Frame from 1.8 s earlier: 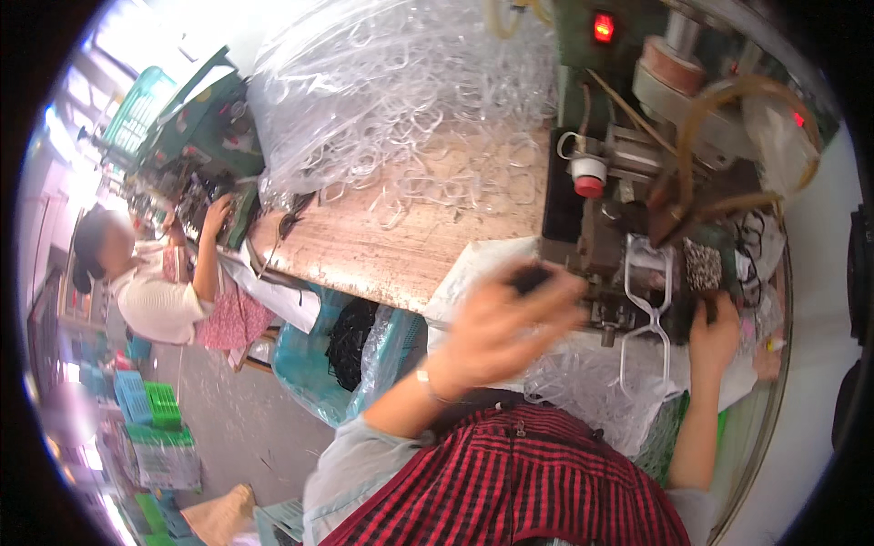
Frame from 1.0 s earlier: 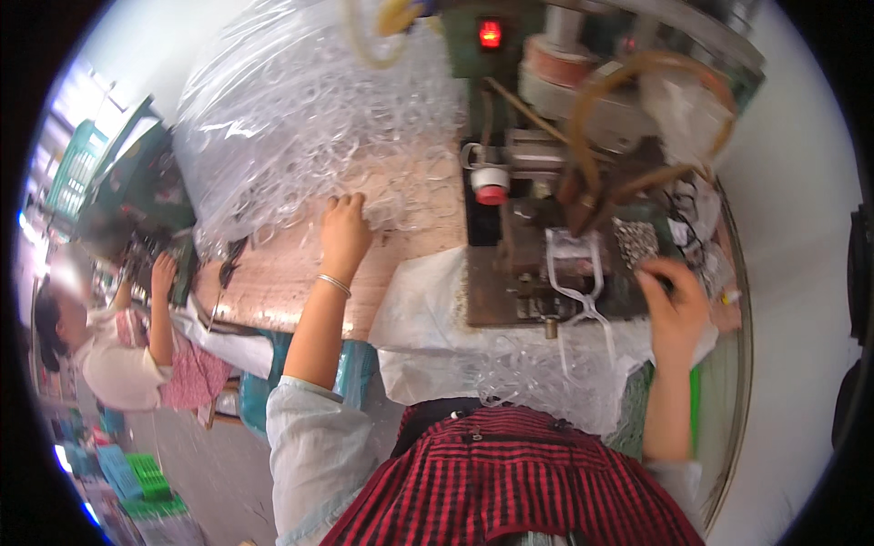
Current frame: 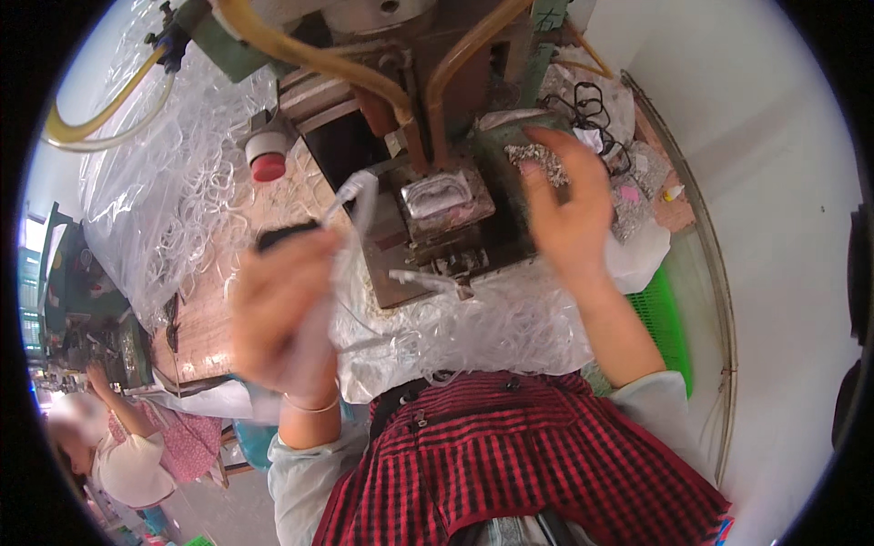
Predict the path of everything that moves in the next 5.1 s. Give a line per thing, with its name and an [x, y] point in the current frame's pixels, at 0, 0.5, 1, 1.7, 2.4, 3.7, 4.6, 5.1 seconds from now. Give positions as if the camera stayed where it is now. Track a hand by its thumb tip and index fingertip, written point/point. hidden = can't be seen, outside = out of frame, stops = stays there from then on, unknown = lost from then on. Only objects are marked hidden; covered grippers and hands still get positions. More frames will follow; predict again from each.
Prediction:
clear eyeglass frame: [335, 239] [249, 267] [251, 269] [246, 286] [300, 390] [324, 408] [445, 308] [451, 240]
white sheet: [457, 325] [457, 325] [457, 325] [457, 325] [409, 329] [459, 322] [494, 320] [432, 327]
left hand: [333, 277]/[322, 260] [226, 256]/[223, 219] [257, 277]/[253, 259] [251, 298]/[260, 279] [288, 391]/[298, 380] [317, 391]/[322, 405] [450, 340]/[477, 338] [452, 289]/[486, 260]
right hand: [535, 165]/[539, 134] [565, 194]/[568, 185] [440, 182]/[452, 140] [471, 209]/[470, 147] [438, 361]/[413, 346] [417, 350]/[419, 340] [603, 274]/[599, 275] [591, 144]/[585, 150]

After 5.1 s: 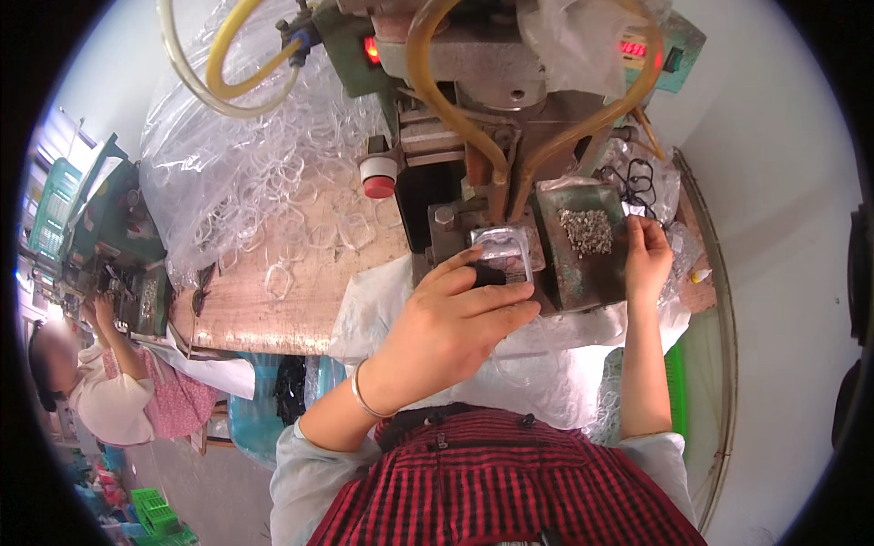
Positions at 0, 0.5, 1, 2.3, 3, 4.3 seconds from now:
clear eyeglass frame: [505, 287] [512, 307] [512, 307] hidden hidden hidden
left hand: [495, 329]/[531, 309] [267, 285]/[257, 275] [286, 265]/[285, 255] [493, 328]/[515, 319] [488, 327]/[525, 318] [289, 217]/[295, 222]
right hand: [635, 223]/[628, 227] [611, 251]/[611, 245] [618, 284]/[618, 277] [589, 258]/[588, 247] [608, 259]/[612, 248] [556, 239]/[567, 208]

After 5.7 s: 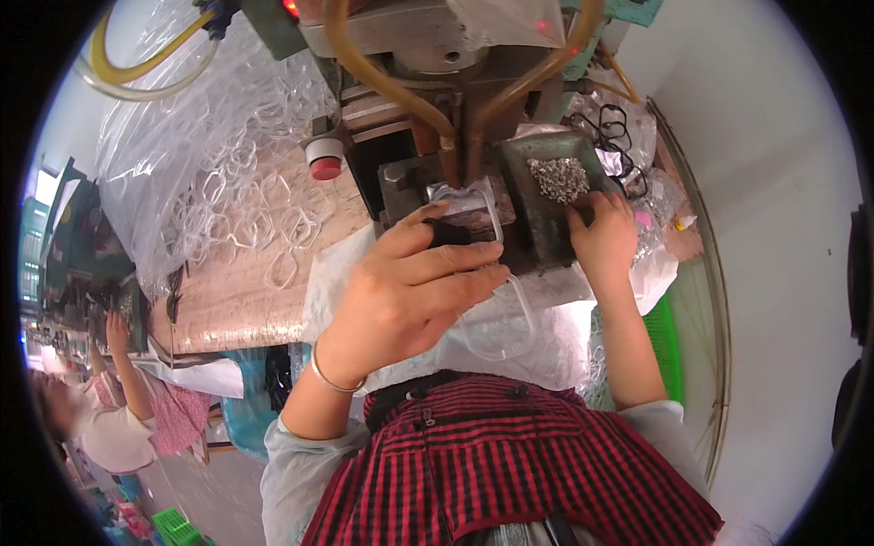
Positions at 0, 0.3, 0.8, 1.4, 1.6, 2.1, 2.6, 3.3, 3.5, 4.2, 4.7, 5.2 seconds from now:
clear eyeglass frame: hidden hidden hidden [287, 219] [287, 165] [464, 296] [419, 274] [490, 271] [491, 268] [486, 269] [486, 269] [475, 262]
clear eyeglass frame: hidden hidden hidden hidden hidden hidden hidden hidden hidden hidden [265, 248] [383, 268]
left hand: [472, 298]/[497, 277] [337, 309]/[328, 290] [276, 207]/[280, 186] [253, 224]/[270, 198] [273, 188]/[278, 163] [451, 311]/[455, 295] [415, 282]/[416, 263] [476, 291]/[499, 275] [468, 313]/[488, 296] [243, 230]/[234, 236] [253, 232]/[260, 236] [383, 266]/[386, 241]
right hand: [576, 210]/[582, 205] [587, 212]/[592, 205] [589, 219]/[589, 210] [479, 190]/[499, 144] [471, 184]/[487, 136] [540, 207]/[538, 183] [523, 194]/[507, 170] [573, 212]/[580, 209] [576, 207]/[585, 201] [613, 232]/[613, 223] [478, 186]/[503, 139] [489, 233]/[513, 166]

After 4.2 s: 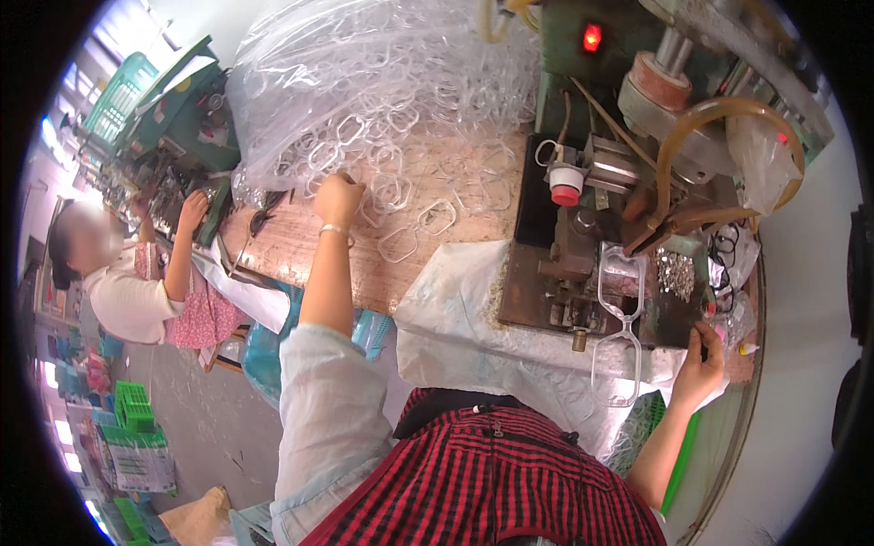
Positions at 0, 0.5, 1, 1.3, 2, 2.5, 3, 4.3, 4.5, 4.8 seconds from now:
clear eyeglass frame: hidden [406, 216] [588, 296] [615, 323] [619, 324] [619, 324] [619, 324] hidden hidden hidden
clear eyeglass frame: hidden hidden hidden hidden hidden hidden [398, 167] [590, 321] [588, 319] [582, 319]
left hand: [363, 185]/[350, 187] [401, 196]/[404, 203] [581, 294]/[591, 275] [583, 338]/[619, 336] [476, 288]/[483, 274] [353, 181]/[353, 165] [410, 160]/[413, 167] [628, 312]/[636, 332] stops
right hand: [693, 330]/[696, 323] [626, 252]/[658, 222] [634, 297]/[669, 252] [668, 302]/[668, 289] [674, 308]/[679, 304] [676, 299]/[680, 292] [647, 256]/[654, 237] [677, 299]/[679, 283] [708, 285]/[709, 275] [659, 306]/[666, 301]

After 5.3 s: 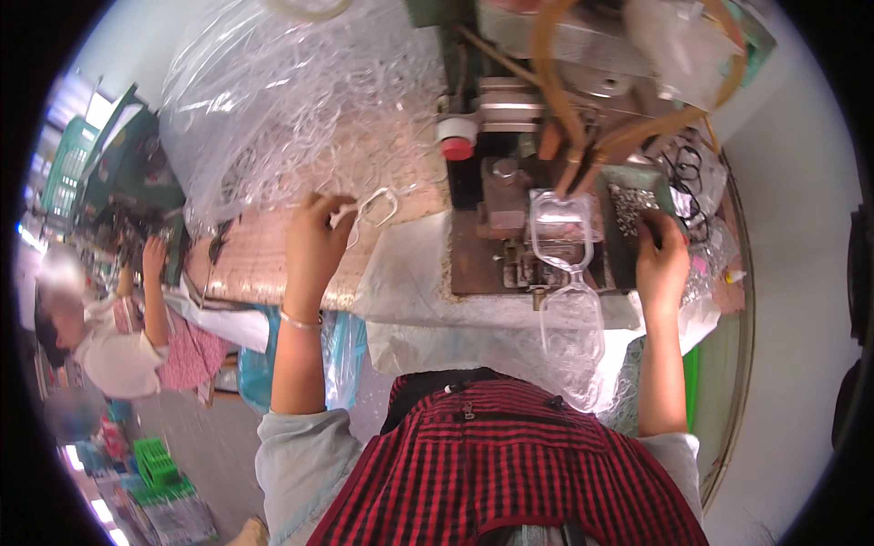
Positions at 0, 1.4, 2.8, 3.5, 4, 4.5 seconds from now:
clear eyeglass frame: [569, 277] [547, 263] hidden hidden hidden hidden
clear eyeglass frame: [361, 218] [486, 265] [563, 275] [563, 275] [551, 249] hidden
clear eyeglass frame: hidden hidden hidden [353, 194] [417, 235] [615, 249]
left hand: [353, 222]/[352, 212] [489, 276]/[487, 258] [371, 166]/[371, 160] [365, 183]/[373, 182] [464, 222]/[481, 189] [569, 309]/[590, 292]
right hand: [642, 226]/[643, 216] [590, 245]/[613, 185] [640, 222]/[641, 215] [577, 197]/[592, 166] [581, 223]/[596, 164] [650, 240]/[646, 221]

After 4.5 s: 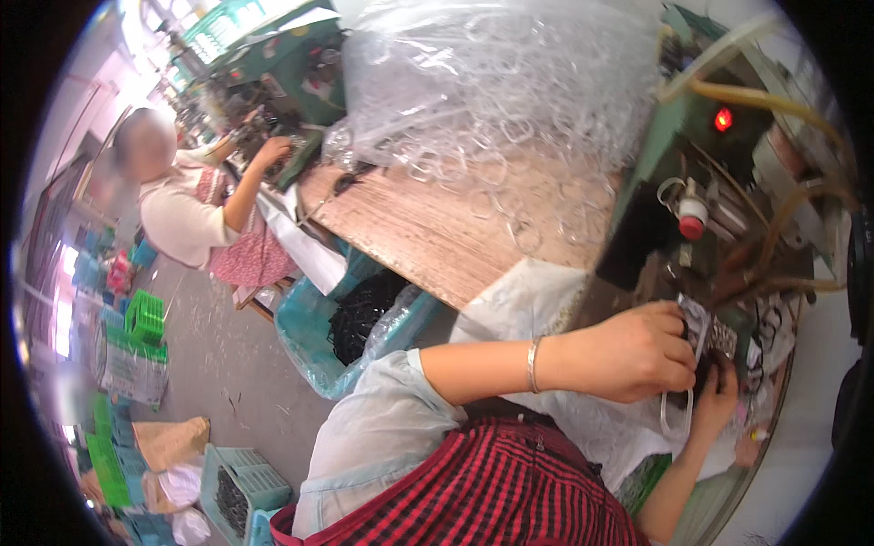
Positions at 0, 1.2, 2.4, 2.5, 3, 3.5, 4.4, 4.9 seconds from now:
clear eyeglass frame: hidden hidden [646, 250] [672, 236] [641, 268] [677, 214] [690, 220] [648, 239]
left hand: [661, 393]/[683, 386] [533, 234]/[537, 224] [625, 250]/[647, 242] [644, 225]/[655, 212] [626, 268]/[640, 257] [662, 208]/[669, 192] [664, 211]/[686, 200] [639, 220]/[651, 198]
right hand: [718, 370]/[722, 353] [732, 357]/[742, 351] [692, 302]/[722, 281] [694, 307]/[723, 286] [720, 323]/[727, 309] [705, 376]/[712, 374] [725, 372]/[728, 366] [695, 303]/[720, 281]

